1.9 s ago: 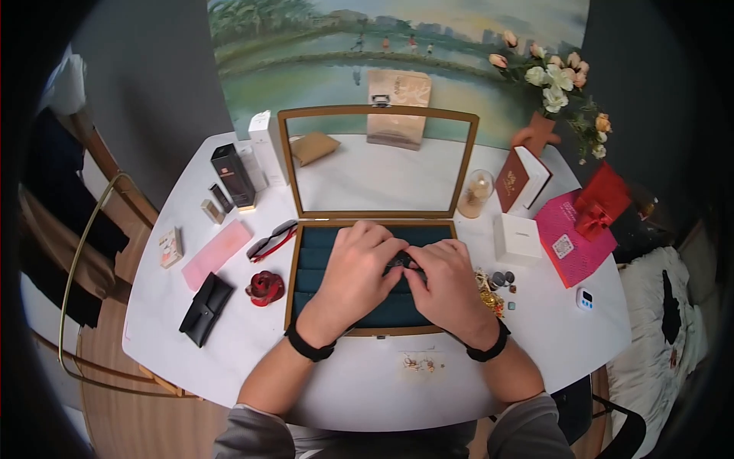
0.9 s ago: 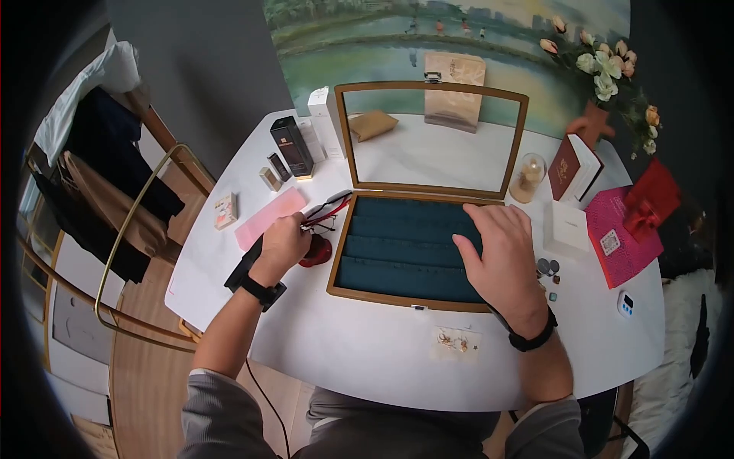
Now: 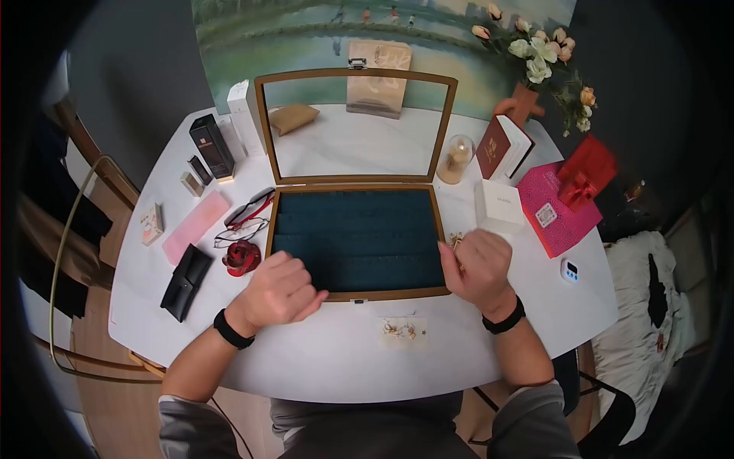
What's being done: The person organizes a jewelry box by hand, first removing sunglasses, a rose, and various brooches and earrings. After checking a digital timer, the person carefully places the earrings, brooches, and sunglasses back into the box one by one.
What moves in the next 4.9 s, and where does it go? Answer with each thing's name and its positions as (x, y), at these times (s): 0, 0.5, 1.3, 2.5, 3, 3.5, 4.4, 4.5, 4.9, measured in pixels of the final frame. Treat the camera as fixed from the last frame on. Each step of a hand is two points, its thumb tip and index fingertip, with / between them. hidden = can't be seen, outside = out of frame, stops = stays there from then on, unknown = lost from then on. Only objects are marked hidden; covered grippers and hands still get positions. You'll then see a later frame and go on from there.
red-framed sunglasses: (249, 209) (249, 209) (249, 209) (249, 209) (249, 209) (249, 209) (246, 188) (241, 175) (323, 174)
left hand: (318, 285)/(297, 294) (316, 285)/(298, 293) (315, 270)/(315, 261) (301, 268)/(315, 259) (297, 271)/(315, 259) (293, 251)/(301, 232) (246, 195)/(236, 192) (241, 182)/(229, 182) (317, 184)/(308, 192)
right hand: (445, 244)/(463, 259) (427, 281)/(446, 297) (407, 295)/(411, 254) (519, 232)/(519, 213) (459, 244)/(450, 235) (350, 247)/(367, 251) (378, 230)/(392, 232) (378, 231)/(392, 232) (370, 234)/(376, 207)

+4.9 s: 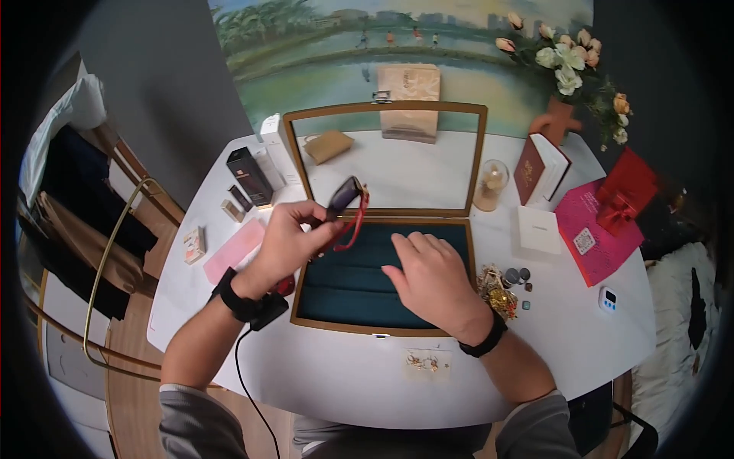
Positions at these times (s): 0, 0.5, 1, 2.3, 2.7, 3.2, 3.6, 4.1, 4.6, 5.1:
red-framed sunglasses: (343, 212) (274, 202) (287, 235) (280, 240) stops
white digital timer with blue buttons: (608, 298) (608, 298) (607, 297) (395, 234) (397, 235) (398, 237) (397, 238) (398, 239) (398, 245) (472, 234)
left hand: (339, 221)/(331, 229) (264, 216)/(258, 209) (286, 244)/(278, 244) (381, 256)/(383, 206) (385, 260)/(390, 207) (388, 263)/(390, 208) (389, 264)/(391, 208) (389, 264)/(392, 210) (388, 268)/(395, 219) (391, 286)/(398, 229)
right hand: (391, 270)/(398, 243) (452, 261)/(463, 252) (597, 306)/(617, 283) (401, 258)/(400, 204) (405, 260)/(404, 202) (408, 257)/(404, 204) (412, 256)/(403, 206) (408, 258)/(404, 208) (399, 269)/(398, 217) (473, 251)/(474, 216)

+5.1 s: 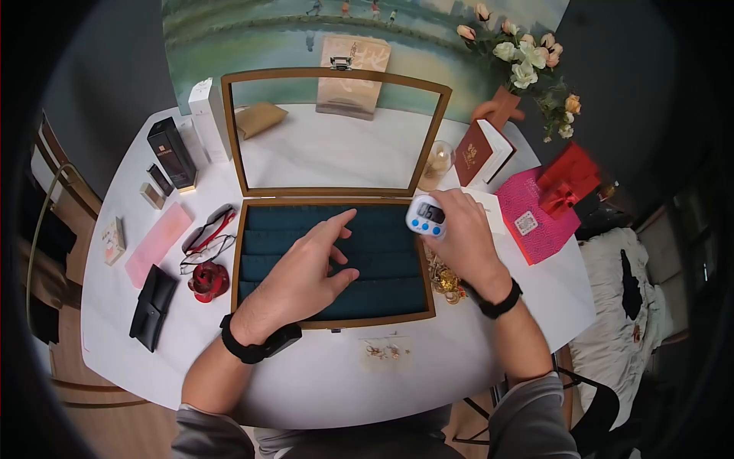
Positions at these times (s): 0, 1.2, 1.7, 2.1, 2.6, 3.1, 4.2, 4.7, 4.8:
white digital timer with blue buttons: (428, 216) (357, 229) (351, 227) (359, 239) (361, 248) (363, 243) (383, 242) (439, 200) (439, 198)
left hand: (349, 276)/(353, 212) (362, 260)/(349, 194) (354, 253)/(348, 195) (360, 262)/(363, 207) (357, 268)/(374, 216) (362, 271)/(368, 212) (374, 277)/(362, 193) (344, 262)/(349, 194) (341, 261)/(347, 193)
right hand: (429, 234)/(431, 197) (380, 221)/(347, 222) (373, 240)/(382, 199) (361, 253)/(374, 207) (366, 256)/(372, 208) (380, 235)/(376, 204) (391, 265)/(368, 216) (441, 214)/(441, 190) (439, 214)/(440, 189)

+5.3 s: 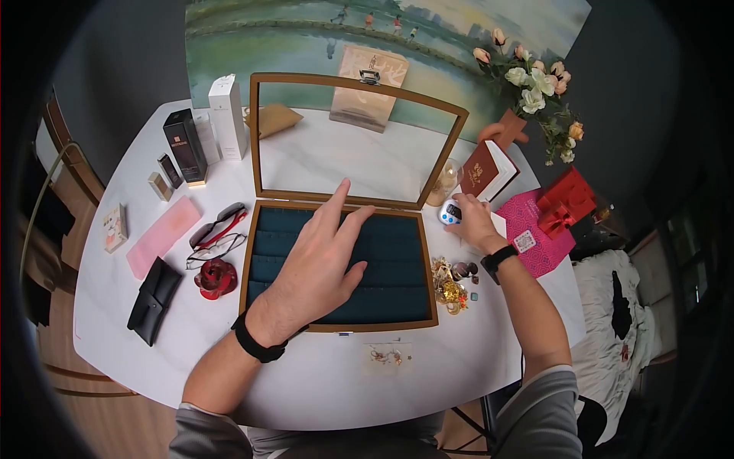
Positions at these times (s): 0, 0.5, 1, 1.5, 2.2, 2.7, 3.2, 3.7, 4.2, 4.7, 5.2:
red-framed sunglasses: (218, 226) (218, 226) (218, 226) (218, 226) (218, 226) (218, 226) (226, 220) (211, 197) (381, 199) (396, 196) (391, 214)
left hand: (356, 264)/(370, 208) (354, 265)/(373, 215) (345, 258)/(362, 211) (321, 297)/(315, 283) (274, 265)/(277, 243) (211, 230)/(211, 208) (223, 227)/(217, 211) (207, 212)/(206, 185) (366, 218)/(355, 158) (407, 219)/(372, 176) (412, 222)/(372, 196)
right hand: (449, 229)/(453, 201) (452, 229)/(452, 205) (454, 220)/(463, 200) (362, 287)/(368, 265) (387, 294)/(379, 278) (381, 300)/(382, 278) (380, 299)/(382, 277) (380, 299)/(381, 277) (357, 282)/(398, 205) (375, 257)/(409, 199) (389, 251)/(406, 219)

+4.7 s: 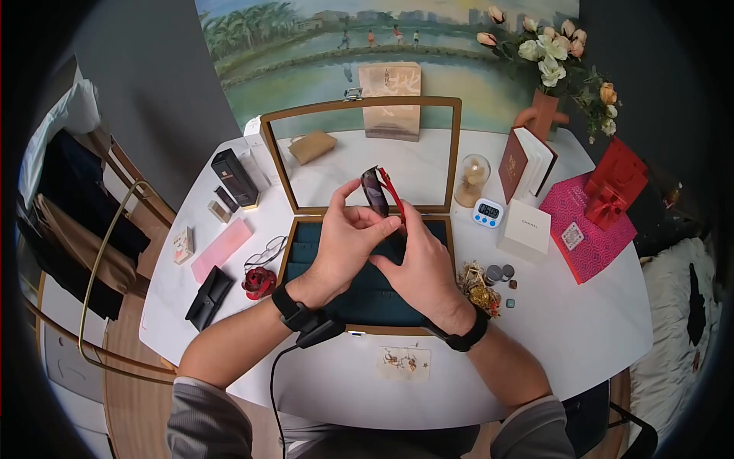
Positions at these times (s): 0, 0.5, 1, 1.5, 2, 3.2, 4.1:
red-framed sunglasses: (382, 199) (380, 216) (409, 243) (420, 228) (422, 229) (410, 230) (410, 230)
left hand: (395, 219)/(368, 184) (399, 222)/(373, 202) (383, 248)/(410, 217) (404, 250)/(409, 216) (406, 251)/(412, 218) (249, 237)/(250, 224) (266, 259)/(265, 257)
right hand: (374, 258)/(403, 200) (391, 253)/(401, 220) (413, 260)/(407, 228) (467, 210)/(483, 186) (465, 207)/(478, 191) (446, 219)/(457, 202) (442, 223)/(454, 205)

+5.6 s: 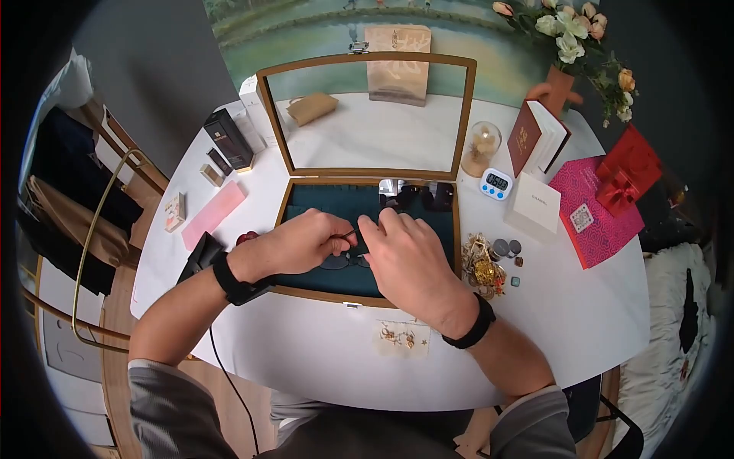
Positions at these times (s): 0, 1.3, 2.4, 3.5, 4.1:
thin-framed eyeglasses: (347, 252) (366, 245) (365, 239) (327, 199) (328, 200)
left hand: (346, 248)/(350, 243) (356, 242)/(354, 238) (356, 250)/(363, 233) (313, 199)/(317, 188) (312, 203)/(315, 191)
right hand: (376, 249)/(366, 223) (392, 266)/(391, 241) (380, 252)/(383, 242) (393, 243)/(401, 227) (392, 242)/(400, 227)

